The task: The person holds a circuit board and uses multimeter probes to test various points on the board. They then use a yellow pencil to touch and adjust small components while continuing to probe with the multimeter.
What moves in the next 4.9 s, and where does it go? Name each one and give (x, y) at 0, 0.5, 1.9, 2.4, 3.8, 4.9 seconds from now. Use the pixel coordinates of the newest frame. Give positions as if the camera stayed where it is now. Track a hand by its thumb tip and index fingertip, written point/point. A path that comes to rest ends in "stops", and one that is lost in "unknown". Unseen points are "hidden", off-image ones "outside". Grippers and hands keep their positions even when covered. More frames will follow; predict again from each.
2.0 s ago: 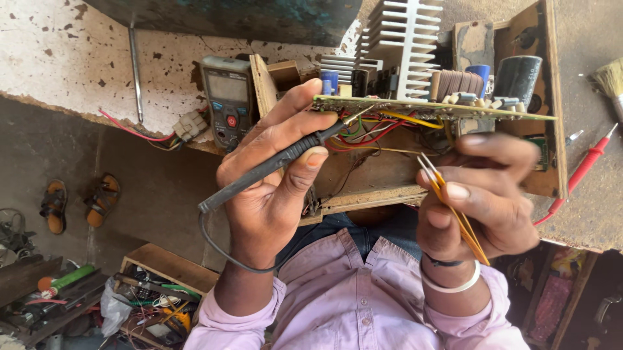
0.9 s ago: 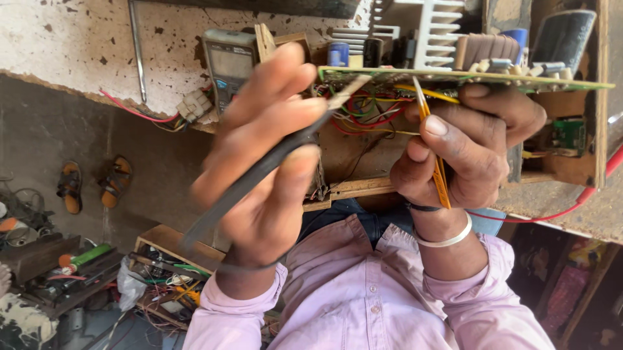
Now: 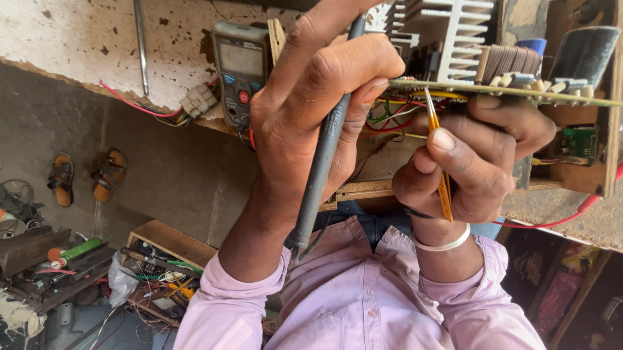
circuit board with heatsink and wires: (484, 80) (471, 81) (481, 81) (484, 74) (489, 81) (485, 86)
left hand: (376, 80)/(382, 70) (376, 67)/(370, 70) (364, 82)/(367, 77) (364, 80)/(368, 72) (367, 88)/(376, 79) (373, 82)/(376, 78)
right hand: (418, 159)/(432, 140) (415, 159)/(427, 138) (415, 158)/(426, 142) (426, 155)/(434, 135) (421, 164)/(432, 144) (429, 166)/(436, 144)

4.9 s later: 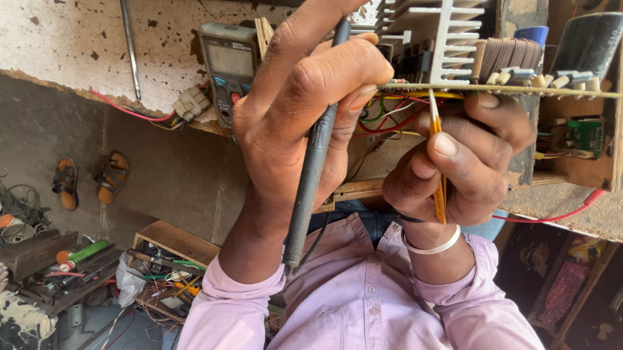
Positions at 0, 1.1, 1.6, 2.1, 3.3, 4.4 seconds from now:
yellow-orange tweezers: (438, 157) (433, 156) (433, 158) (422, 157) (453, 173) (472, 156)
left hand: (361, 78)/(364, 74) (371, 77)/(370, 68) (360, 87)/(364, 77) (364, 78)/(371, 67) (374, 75)/(371, 74) (374, 72)/(367, 68)
right hand: (424, 164)/(430, 141) (419, 159)/(425, 137) (415, 156)/(424, 141) (410, 157)/(419, 138) (441, 198)/(452, 160) (466, 173)/(476, 137)

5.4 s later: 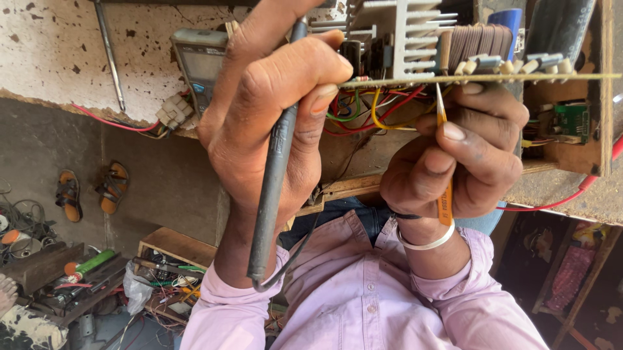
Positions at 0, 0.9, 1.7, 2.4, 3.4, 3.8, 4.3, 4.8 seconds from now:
circuit board with heatsink and wires: (448, 69) (444, 70) (441, 73) (447, 74) (475, 85) (474, 84) (468, 87) (468, 85)
yellow-orange tweezers: (444, 156) (428, 156) (448, 157) (442, 156) (511, 176) (523, 174) stops
left hand: (333, 78)/(329, 68) (335, 82)/(323, 70) (328, 92)/(323, 68) (333, 89)/(317, 63) (336, 105)/(316, 66) (335, 102)/(312, 59) (334, 99)/(306, 58) (336, 103)/(308, 62)
right hand: (438, 172)/(451, 132) (423, 159)/(432, 130) (431, 149)/(444, 132) (426, 144)/(439, 130) (490, 140)/(500, 133) (500, 137)/(507, 129) (509, 138)/(515, 132) (508, 128)/(511, 125)

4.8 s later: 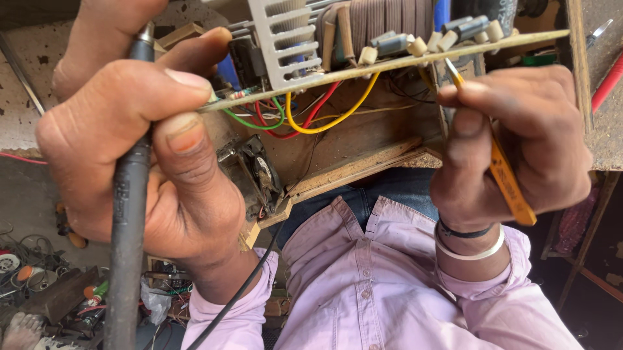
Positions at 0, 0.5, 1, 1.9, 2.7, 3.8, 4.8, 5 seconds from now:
circuit board with heatsink and wires: (380, 56) (376, 53) (378, 47) (381, 46) (388, 39) (383, 41) (377, 47) (374, 45)
yellow-orange tweezers: (491, 144) (487, 137) (482, 133) (454, 134) (454, 130) (446, 129) (435, 136) (429, 135)
left hand: (185, 121)/(174, 63) (189, 118)/(172, 58) (195, 110)/(177, 52) (190, 111)/(180, 53) (191, 113)/(187, 61) (188, 115)/(178, 65) (180, 113)/(179, 68) (182, 116)/(184, 71)
right hand: (471, 91)/(475, 86) (467, 85)/(468, 81) (461, 79)/(464, 76) (420, 95)/(438, 89) (419, 86)/(434, 86) (419, 87)/(427, 85) (398, 89)/(411, 90) (397, 88)/(409, 89)

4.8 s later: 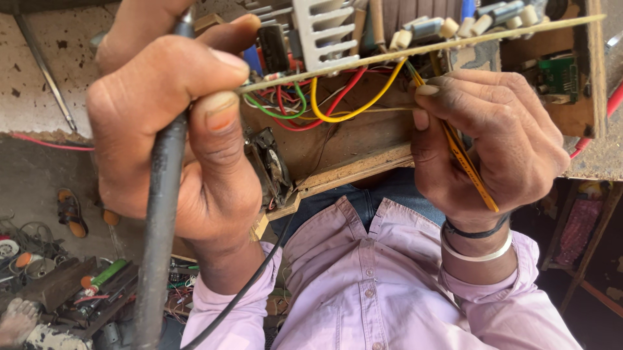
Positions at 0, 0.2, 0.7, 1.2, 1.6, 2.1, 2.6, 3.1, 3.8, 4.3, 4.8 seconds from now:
yellow-orange tweezers: (452, 137) (445, 136) (448, 139) (452, 140) (449, 136) (452, 138) (458, 137) (460, 137) (433, 152) (444, 143) (446, 141)
right hand: (416, 90)/(430, 91) (415, 90)/(428, 90) (414, 91)/(428, 91) (421, 91)/(433, 90) (431, 91)/(437, 89) (429, 91)/(437, 89) (436, 87)/(441, 89) (430, 84)/(442, 87) (405, 112)/(419, 99) (426, 108)/(441, 93) (428, 103)/(438, 90)

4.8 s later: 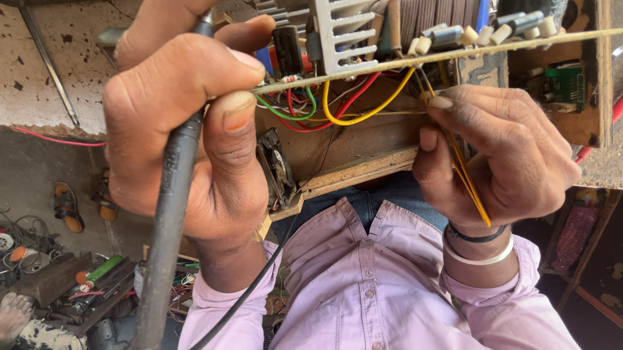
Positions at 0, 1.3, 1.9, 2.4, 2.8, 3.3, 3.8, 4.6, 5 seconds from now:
yellow-orange tweezers: (454, 148) (463, 146) (456, 147) (463, 146) (486, 145) (489, 148) (486, 148) (472, 149) (473, 150)
left hand: (246, 102)/(231, 48) (241, 106)/(223, 49) (241, 105)/(224, 61) (234, 110)/(221, 61) (238, 104)/(227, 54) (235, 102)/(225, 60) (239, 105)/(222, 54) (243, 106)/(225, 56) (242, 104)/(231, 61)
right hand: (436, 109)/(447, 97) (437, 105)/(452, 88) (439, 105)/(451, 88) (445, 110)/(459, 92) (469, 106)/(479, 87) (468, 113)/(480, 91) (463, 111)/(475, 92) (448, 112)/(464, 96) (451, 109)/(463, 94)

